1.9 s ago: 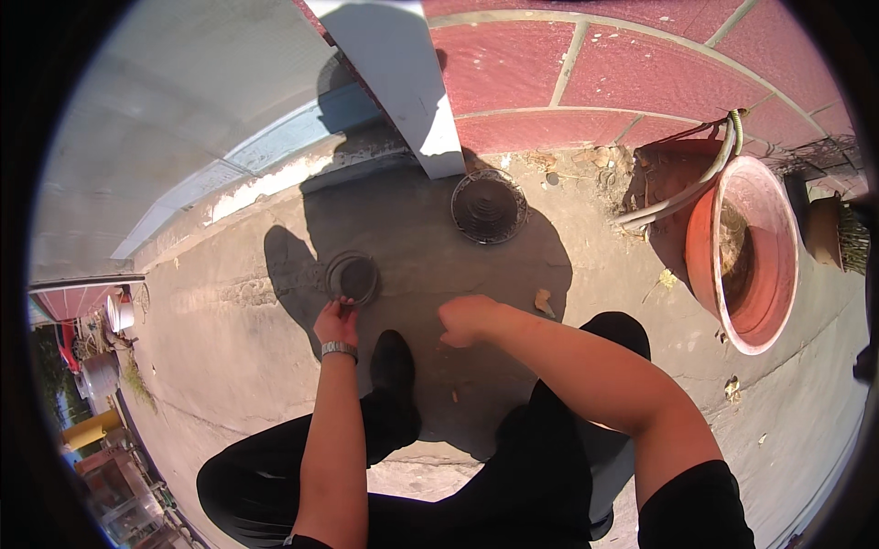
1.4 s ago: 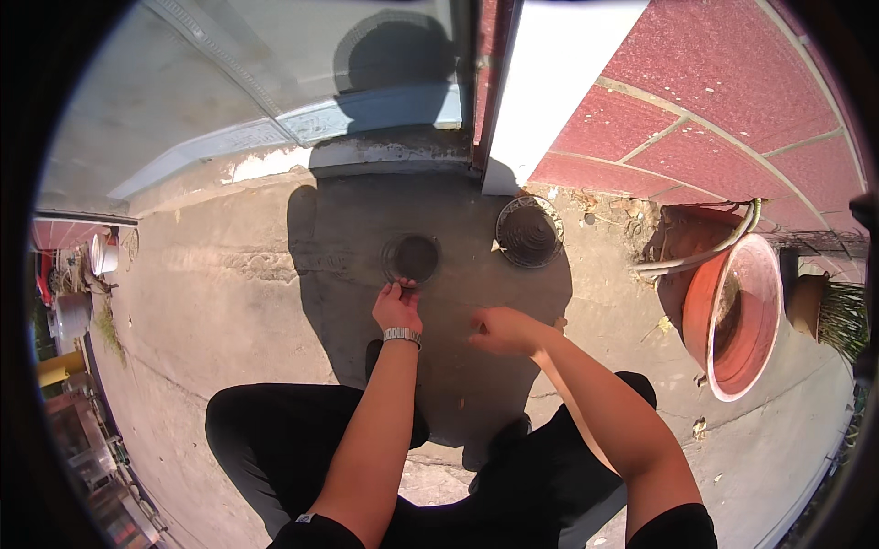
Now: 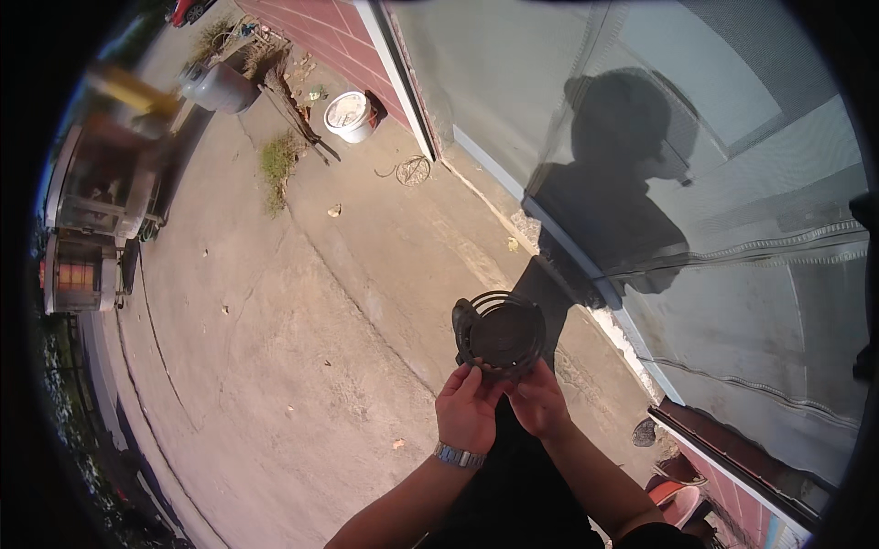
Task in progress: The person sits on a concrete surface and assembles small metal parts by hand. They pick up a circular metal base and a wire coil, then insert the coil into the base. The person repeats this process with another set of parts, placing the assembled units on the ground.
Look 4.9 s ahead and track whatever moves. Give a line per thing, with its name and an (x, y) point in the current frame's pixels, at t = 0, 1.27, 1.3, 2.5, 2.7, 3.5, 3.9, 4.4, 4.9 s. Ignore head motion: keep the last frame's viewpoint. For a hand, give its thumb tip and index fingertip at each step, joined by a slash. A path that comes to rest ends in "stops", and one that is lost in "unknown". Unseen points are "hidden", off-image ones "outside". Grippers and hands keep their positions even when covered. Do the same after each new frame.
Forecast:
black spiral mosquito coil: (503, 334) (362, 158) (365, 156) (374, 171) stops
left hand: (474, 369)/(479, 359) (360, 169)/(356, 163) (362, 170)/(358, 161) (364, 167)/(367, 165) (363, 169)/(366, 166) (369, 166)/(374, 167) (370, 171)/(375, 171) stops
right hand: (524, 385)/(514, 343) (367, 165)/(370, 167) (372, 164)/(373, 166) (389, 171)/(386, 169) (390, 170)/(388, 169) (394, 172)/(389, 172) (396, 169)/(391, 169) (393, 170)/(389, 170) (389, 171)/(387, 170)

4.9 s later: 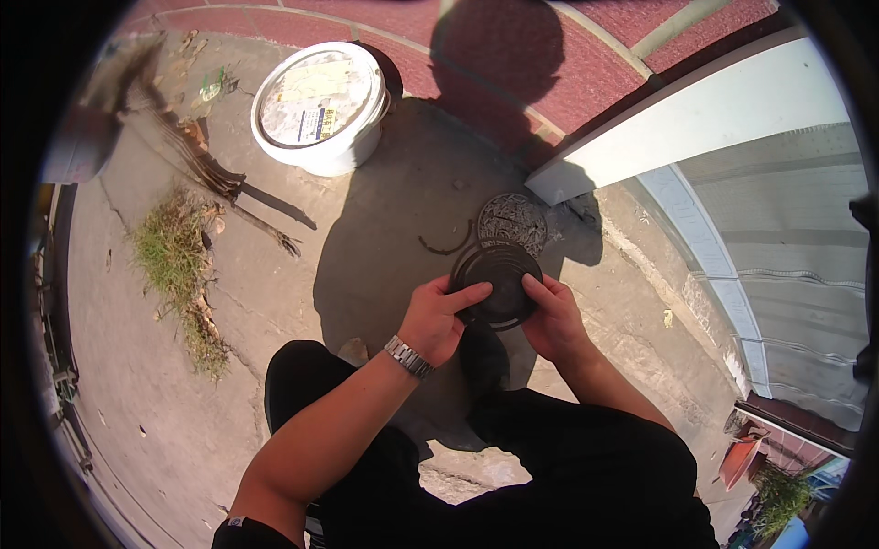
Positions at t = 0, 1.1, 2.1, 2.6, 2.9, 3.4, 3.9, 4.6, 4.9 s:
black spiral mosquito coil: (496, 284) (487, 278) (476, 268) (476, 272) (475, 272) (448, 275) (413, 258) (399, 253) (398, 263)
left hand: (483, 285)/(486, 274) (472, 271)/(479, 260) (458, 285)/(447, 265) (457, 285)/(446, 268) (449, 280)/(437, 264) (424, 271)/(412, 260) (376, 254)/(373, 250) (352, 256)/(365, 252) (364, 270)/(383, 261)
right hand: (529, 275)/(508, 267) (509, 276)/(493, 263) (484, 279)/(474, 268) (489, 274)/(477, 267) (501, 265)/(486, 267) (504, 264)/(493, 265) (515, 248)/(522, 244) (481, 285)/(480, 279) (478, 300)/(477, 293)

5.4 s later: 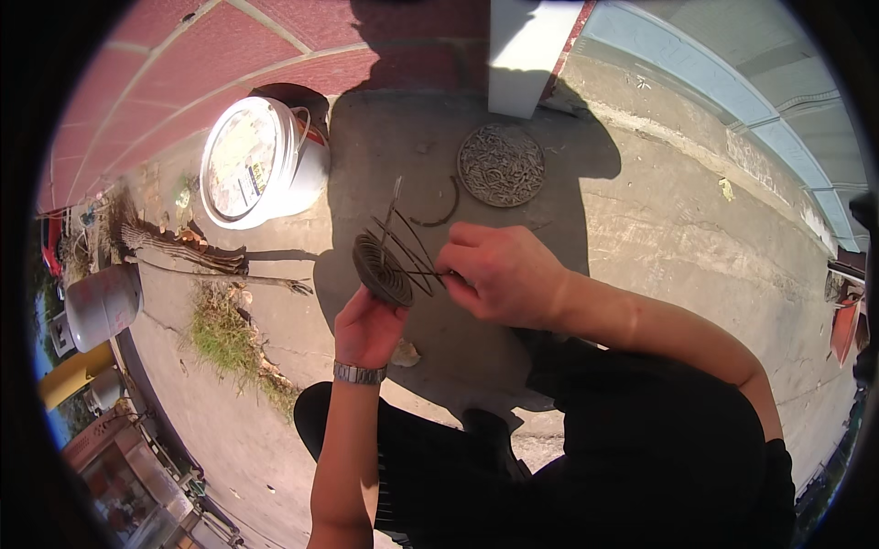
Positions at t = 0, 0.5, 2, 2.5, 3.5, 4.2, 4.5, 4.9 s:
black spiral mosquito coil: (386, 268) (378, 265) (364, 262) (375, 272) (389, 259) (469, 182) (496, 166) (500, 159)
thin dark metal rod: (420, 272) (423, 251) (453, 243) (424, 279) (424, 269) hidden hidden hidden
left hand: (361, 285)/(378, 261) (353, 282)/(370, 259) (337, 289)/(351, 265) (353, 290)/(368, 268) (369, 276)/(377, 260) (452, 186)/(437, 186) (489, 169)/(471, 168) (506, 164)/(489, 160)
right hand: (452, 282)/(459, 275) (465, 263)/(471, 257) (489, 254)/(488, 249) (458, 283)/(459, 280) (460, 276)/(456, 271) (508, 208)/(511, 202) (528, 197)/(531, 192) (531, 194)/(534, 190)

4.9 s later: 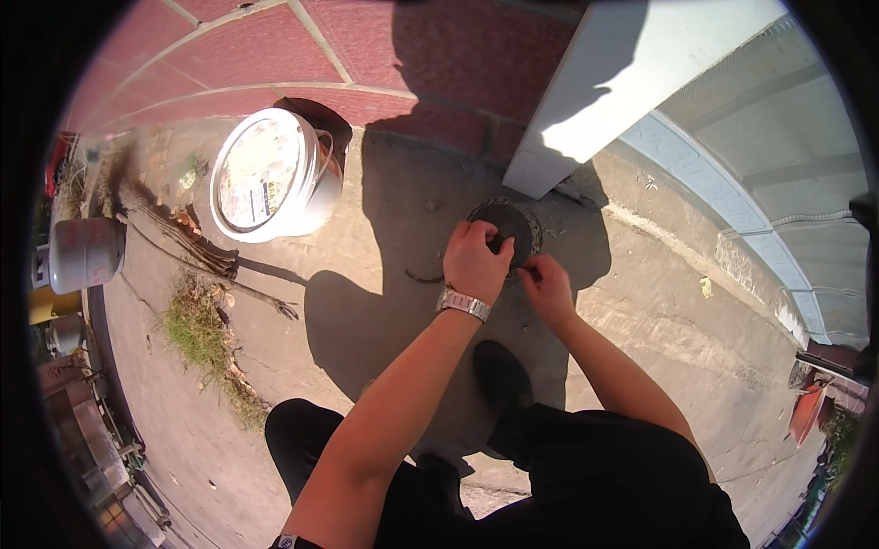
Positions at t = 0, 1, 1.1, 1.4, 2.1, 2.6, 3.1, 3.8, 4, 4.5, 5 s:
left hand: (506, 241)/(491, 233) (504, 247)/(491, 229) (503, 247)/(490, 228) (503, 248)/(491, 228) (506, 245)/(493, 226) (482, 267)/(458, 223) (483, 268)/(459, 237) (485, 261)/(478, 255) (487, 258)/(480, 251) (488, 264)/(482, 253) (490, 269)/(484, 259)
right hand: (522, 270)/(526, 267) (521, 267)/(526, 261) (520, 268)/(525, 261) (520, 275)/(524, 267) (520, 269)/(523, 264) (529, 269)/(539, 251) (533, 255)/(538, 245) (531, 253)/(530, 245) (534, 254)/(532, 246) (534, 254)/(534, 248) (534, 258)/(534, 253)

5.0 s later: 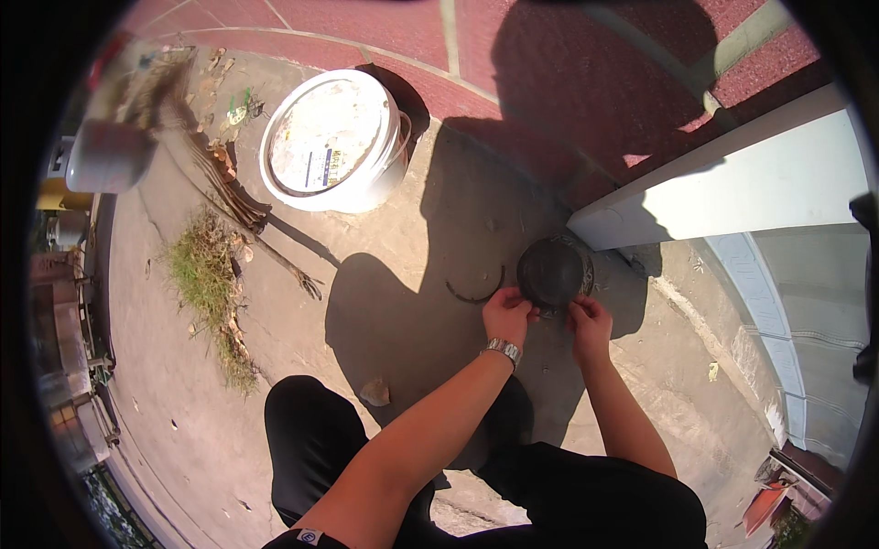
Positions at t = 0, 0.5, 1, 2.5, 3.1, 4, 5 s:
left hand: (527, 302)/(524, 291) (514, 276)/(510, 272) (513, 266)/(510, 259) (524, 306)/(517, 298) (519, 304)/(510, 266) (505, 296)/(500, 271) (513, 282)/(517, 265)
right hand: (571, 303)/(571, 298) (571, 305)/(572, 301) (571, 305)/(572, 300) (565, 304)/(566, 298) (564, 294)/(563, 293) (586, 309)/(587, 306) (591, 304)/(596, 292)

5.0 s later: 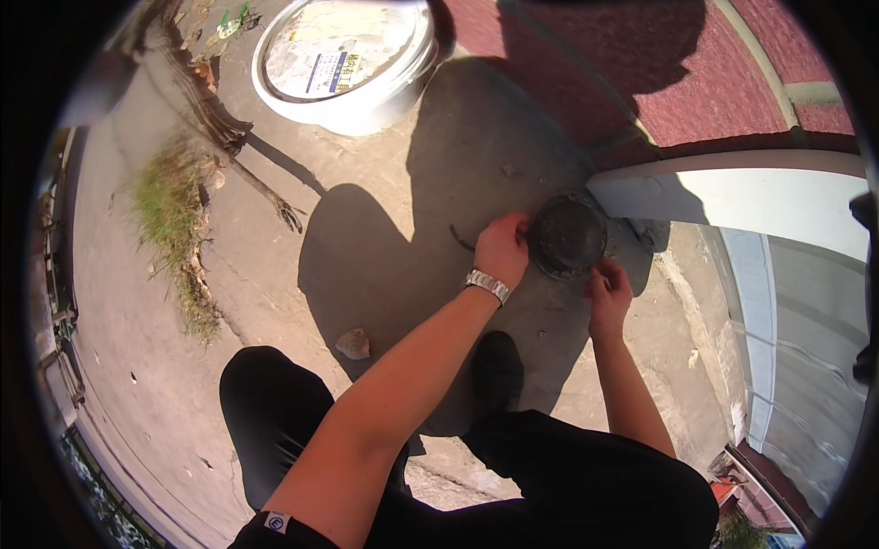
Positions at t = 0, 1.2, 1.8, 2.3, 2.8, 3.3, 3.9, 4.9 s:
left hand: (517, 235)/(523, 217) (534, 241)/(543, 225) (531, 247)/(538, 226) (526, 249)/(532, 223) (529, 243)/(537, 216) (532, 247)/(542, 220) (522, 251)/(527, 223) (534, 221)/(535, 207)
right hand: (593, 270)/(599, 259) (604, 263)/(611, 248) (602, 263)/(609, 250) (603, 268)/(609, 255) (610, 251)/(613, 235) (607, 258)/(610, 242) (610, 270)/(615, 257) (576, 307)/(579, 294)

